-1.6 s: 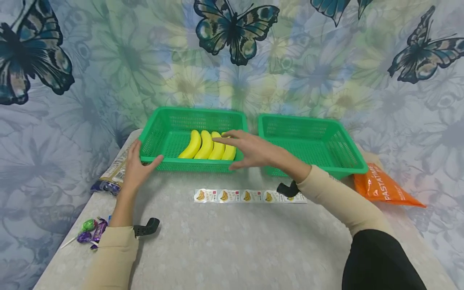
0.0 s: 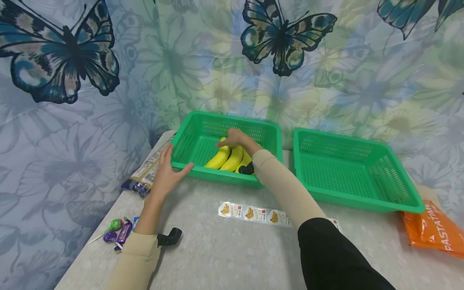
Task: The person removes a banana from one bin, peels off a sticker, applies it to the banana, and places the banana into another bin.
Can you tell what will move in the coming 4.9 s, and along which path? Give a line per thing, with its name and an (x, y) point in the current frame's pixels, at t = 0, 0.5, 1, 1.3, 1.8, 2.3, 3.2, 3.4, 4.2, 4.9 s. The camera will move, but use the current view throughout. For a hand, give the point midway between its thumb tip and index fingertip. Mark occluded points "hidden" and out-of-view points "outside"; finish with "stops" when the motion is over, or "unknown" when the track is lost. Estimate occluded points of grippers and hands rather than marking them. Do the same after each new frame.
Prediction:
yellow banana: (221, 156) (219, 156) (220, 155) (222, 153) (227, 146) (245, 148) (291, 222) (295, 243) (302, 277) (302, 276)
right hand: (216, 140) (213, 149) (215, 147) (215, 145) (223, 137) (240, 136) (279, 198) (283, 220) (289, 257) (290, 257)

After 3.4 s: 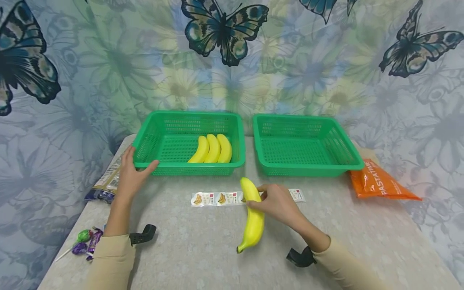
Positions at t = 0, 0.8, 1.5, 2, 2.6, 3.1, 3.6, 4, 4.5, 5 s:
yellow banana: (255, 216) (266, 244) stops
white sticker with banana picture: (203, 199) (203, 199) (203, 199) (203, 199) (203, 199) (203, 199) (200, 200) (201, 199) (206, 201) (221, 195)
left hand: (138, 152) (137, 151) (191, 198) (190, 204) stops
right hand: (245, 199) (255, 230) (256, 230) (256, 230) (236, 206) (195, 198) (193, 202) (194, 197) (203, 199) (216, 190)

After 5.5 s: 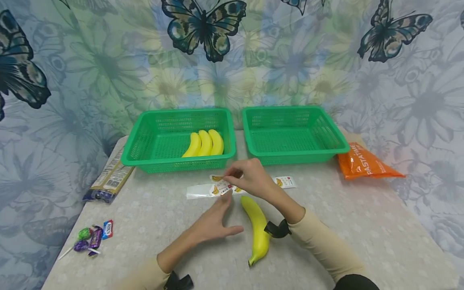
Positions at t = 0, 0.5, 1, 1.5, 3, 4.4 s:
white sticker with banana picture: (222, 184) (236, 189) (252, 207) (257, 221) stops
left hand: (230, 207) (245, 219) stops
right hand: (218, 179) (233, 183) (250, 200) (254, 215) (256, 214) (254, 211)

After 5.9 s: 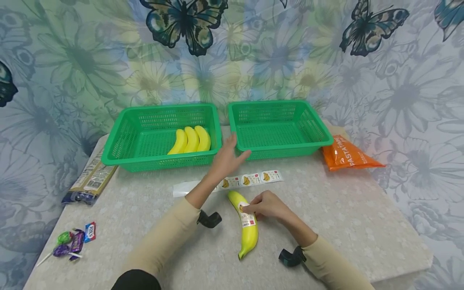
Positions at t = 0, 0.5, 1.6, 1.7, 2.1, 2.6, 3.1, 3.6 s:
yellow banana: (249, 225) (249, 227) (291, 117) (292, 108) (291, 115) (293, 129) (296, 133) (295, 133)
white sticker with banana picture: (247, 215) (247, 217) (290, 111) (291, 103) (289, 109) (291, 126) (295, 131) (294, 131)
left hand: (236, 142) (239, 130) (239, 135) stops
right hand: (239, 212) (238, 214) (283, 107) (284, 100) (282, 109) (286, 126) (289, 131) (289, 131)

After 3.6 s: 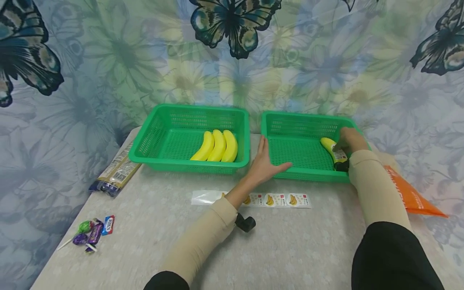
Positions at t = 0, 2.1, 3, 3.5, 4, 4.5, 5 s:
left hand: (271, 149) (143, 142) (142, 142) unknown
right hand: (330, 150) (326, 148) (216, 120) (194, 129) (197, 134) (195, 140) (195, 141)

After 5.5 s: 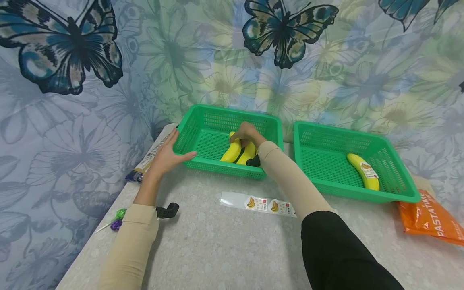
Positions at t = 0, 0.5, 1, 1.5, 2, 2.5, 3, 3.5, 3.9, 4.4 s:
yellow banana: (235, 149) (242, 137) (280, 150) (297, 212) (298, 247) (299, 256) stops
right hand: (229, 140) (239, 127) (275, 140) (286, 190) (287, 226) (289, 239) stops

